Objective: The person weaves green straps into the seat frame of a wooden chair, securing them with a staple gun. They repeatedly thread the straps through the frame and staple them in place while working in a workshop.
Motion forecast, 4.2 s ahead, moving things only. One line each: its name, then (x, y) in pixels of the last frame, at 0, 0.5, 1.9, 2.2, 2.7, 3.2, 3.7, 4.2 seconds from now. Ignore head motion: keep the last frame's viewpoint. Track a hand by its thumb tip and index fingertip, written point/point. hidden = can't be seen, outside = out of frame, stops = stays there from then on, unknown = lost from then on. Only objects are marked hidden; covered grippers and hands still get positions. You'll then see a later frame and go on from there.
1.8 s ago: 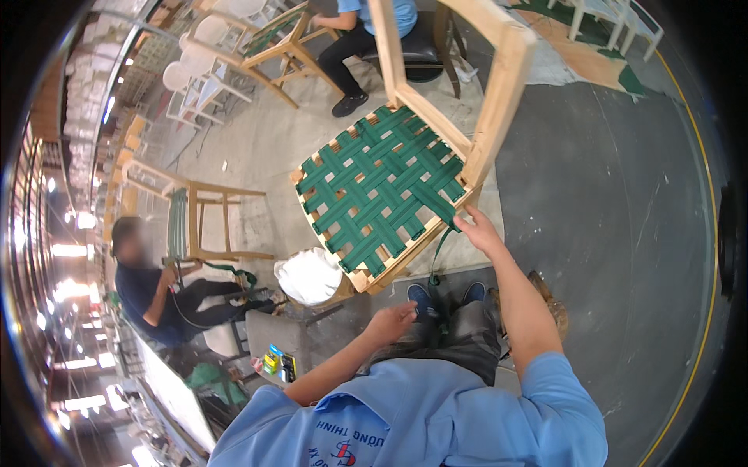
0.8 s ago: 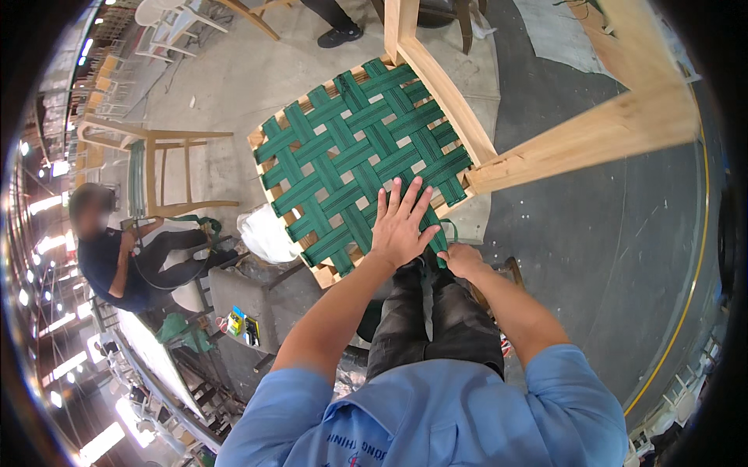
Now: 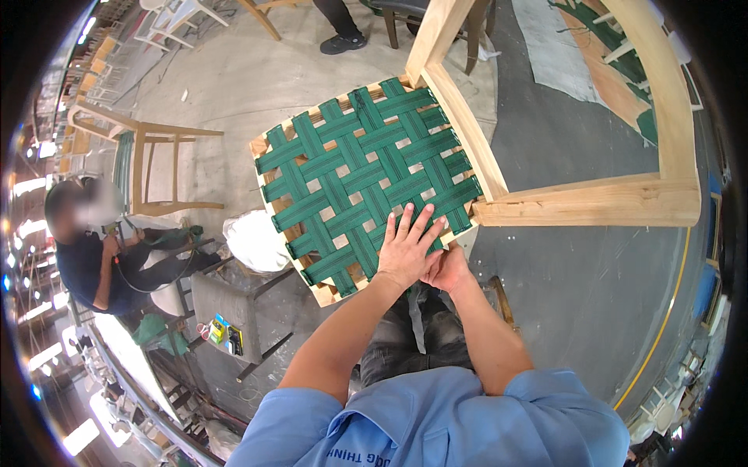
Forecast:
long green webbing strap: (421, 286) (421, 287) (428, 259) (433, 259) (438, 271) (437, 267) (434, 261) (437, 260)
right hand: (445, 232)/(424, 236) (429, 200)/(410, 199) (434, 212)/(420, 213) (441, 213)/(427, 214) (435, 199)/(422, 200) (423, 198)/(411, 200) (410, 186)/(399, 189) (412, 191)/(401, 195)

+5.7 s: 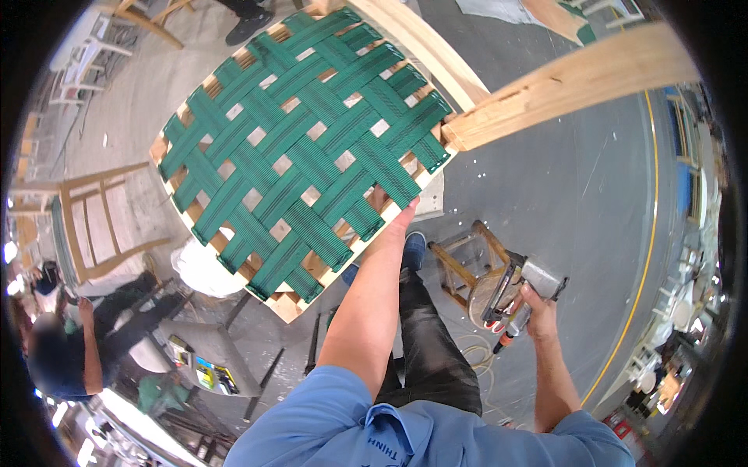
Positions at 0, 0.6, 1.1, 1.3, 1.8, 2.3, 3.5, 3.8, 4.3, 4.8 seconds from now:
long green webbing strap: (397, 187) (427, 177) (427, 178) (428, 180) (427, 178) (425, 223) (385, 196) stops
grey pneumatic staple gun: (526, 290) (311, 250) (307, 245) (303, 250) (284, 265) outside outside (225, 370) (240, 337) (231, 366)
left hand: (380, 167)/(387, 172) (389, 165)/(391, 157) (385, 169)/(389, 162) (382, 168)/(387, 162) (377, 170)/(386, 164) (434, 238)/(414, 229) (375, 162)/(393, 160) stops
right hand: (521, 289)/(524, 274) (457, 230)/(452, 182) (454, 230)/(450, 182) (451, 239)/(450, 191) (440, 245)/(442, 196) (491, 329)/(519, 274) (452, 222)/(449, 174) (448, 218)/(446, 174) (447, 221)/(442, 173) (442, 227)/(440, 183)

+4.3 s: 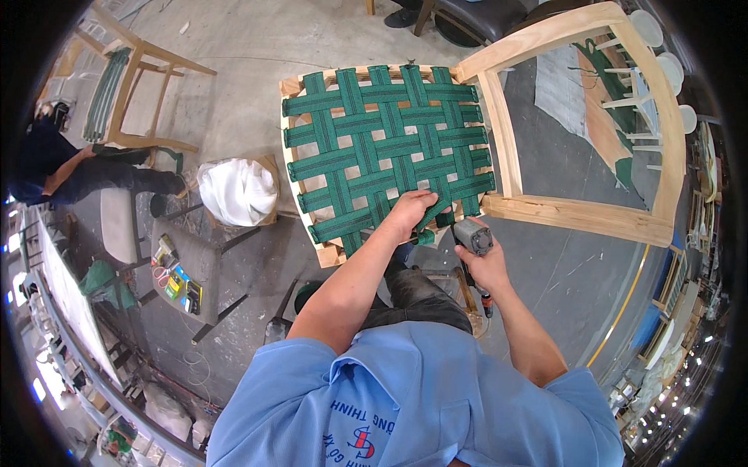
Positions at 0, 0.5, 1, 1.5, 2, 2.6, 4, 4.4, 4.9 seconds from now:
long green webbing strap: (428, 218) (429, 219) (431, 217) (423, 227) (421, 259) (409, 245) (414, 251) (431, 246) (434, 249)
grey pneumatic staple gun: (472, 245) (468, 247) (465, 247) (483, 282) (429, 372) (464, 333) (455, 331) stops
red and white handled scissors: (447, 346) (447, 346) (447, 346) (447, 346) (447, 346) (447, 346) (481, 314) (481, 246) (469, 232)
left hand: (437, 194)/(444, 201) (438, 194)/(446, 201) (439, 194)/(445, 198) (437, 195)/(442, 200) (430, 240)/(434, 222) (422, 222)/(418, 198) (434, 233)/(425, 225) (439, 202)/(441, 210) (448, 206)/(446, 215)
right hand: (458, 250)/(468, 220) (454, 252)/(464, 225) (451, 255)/(462, 228) (465, 277)/(480, 258) (430, 352)/(433, 354) (455, 319)/(450, 319) (468, 321)/(484, 313) (477, 257)/(486, 238) (470, 243)/(470, 225)

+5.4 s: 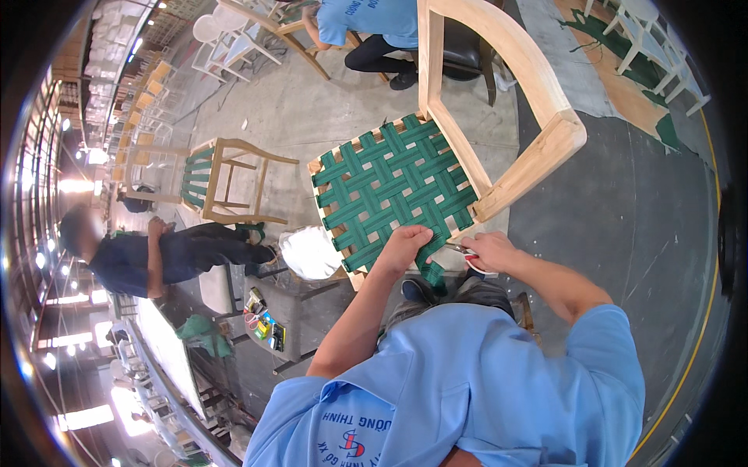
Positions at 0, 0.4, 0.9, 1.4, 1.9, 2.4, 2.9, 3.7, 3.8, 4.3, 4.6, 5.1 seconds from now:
long green webbing strap: (429, 266) (393, 295) (339, 307) (350, 316) (416, 297) (479, 221) (482, 182) (481, 282) (465, 299) (539, 382) (550, 373) (448, 297)
red and white handled scissors: (470, 255) (522, 325) (501, 374) (505, 366) stops
left hand: (432, 231)/(436, 240) (388, 301)/(392, 292) (332, 302)/(336, 289) (343, 311)/(349, 295) (328, 286)/(337, 281) (348, 234)/(354, 232) (359, 231)/(364, 231) (412, 271)/(420, 248) (441, 295)/(463, 250) (447, 331)/(457, 337) (425, 338)/(438, 341) (449, 307)/(454, 311)
right hand: (464, 266)/(465, 244) (519, 313)/(532, 317) (501, 369)/(499, 373) (486, 330)/(500, 322) (411, 291)/(405, 292) (556, 169)/(557, 159) (532, 103)/(527, 113) (513, 226)/(507, 213) (491, 251)/(483, 231) unknown

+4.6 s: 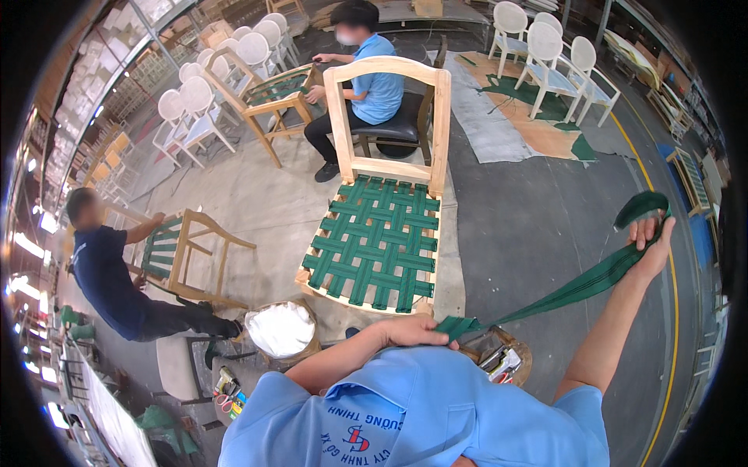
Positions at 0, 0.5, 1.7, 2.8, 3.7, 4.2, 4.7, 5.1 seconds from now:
long green webbing strap: (561, 294) (447, 303) (406, 293) (418, 279) (411, 277) (406, 269) (405, 281) (404, 276)
left hand: (444, 328)/(453, 337) (455, 297)/(459, 303) (379, 263)/(382, 261) (384, 249)/(380, 244) (371, 232)/(372, 234) (364, 209)/(364, 210) stops
right hand: (671, 219)/(658, 213) (496, 290)/(469, 304) (433, 320)/(435, 323) (375, 257)/(389, 255) (380, 227)/(370, 235) (442, 265)/(449, 261) (423, 323)/(426, 325) (433, 294)/(432, 277)

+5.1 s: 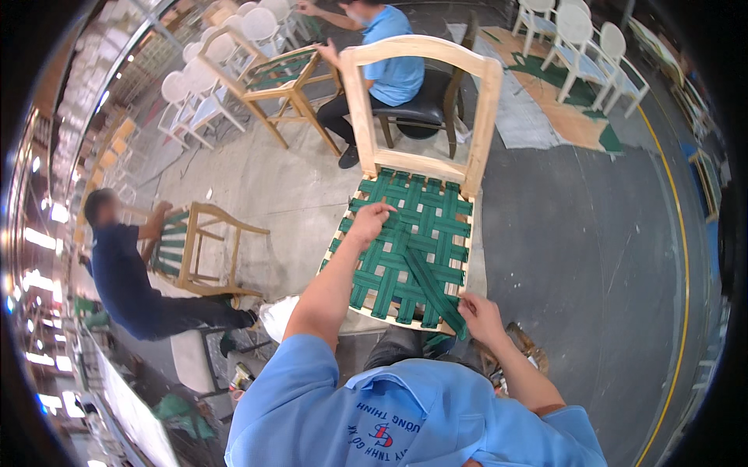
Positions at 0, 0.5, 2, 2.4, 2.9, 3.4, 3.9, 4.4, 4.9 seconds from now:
long green webbing strap: (432, 290) (421, 268) (417, 259) (421, 260) (421, 259) (420, 259) (421, 265) (422, 258) (424, 270)
left hand: (390, 214)/(397, 210) (390, 219)/(394, 208) (384, 197)/(382, 197) (380, 193)/(373, 189) (383, 189)/(364, 180) (381, 186)/(376, 189) (386, 191)/(365, 191) (391, 184)/(383, 193) (382, 180)/(376, 189)
right hand: (462, 311)/(463, 292) (398, 216)/(395, 211) (389, 191)/(389, 189) (389, 188)/(392, 189) (390, 183)/(393, 183) (389, 182)/(392, 183) (389, 182)/(391, 183) (393, 179)/(397, 178) (461, 321)/(474, 316)

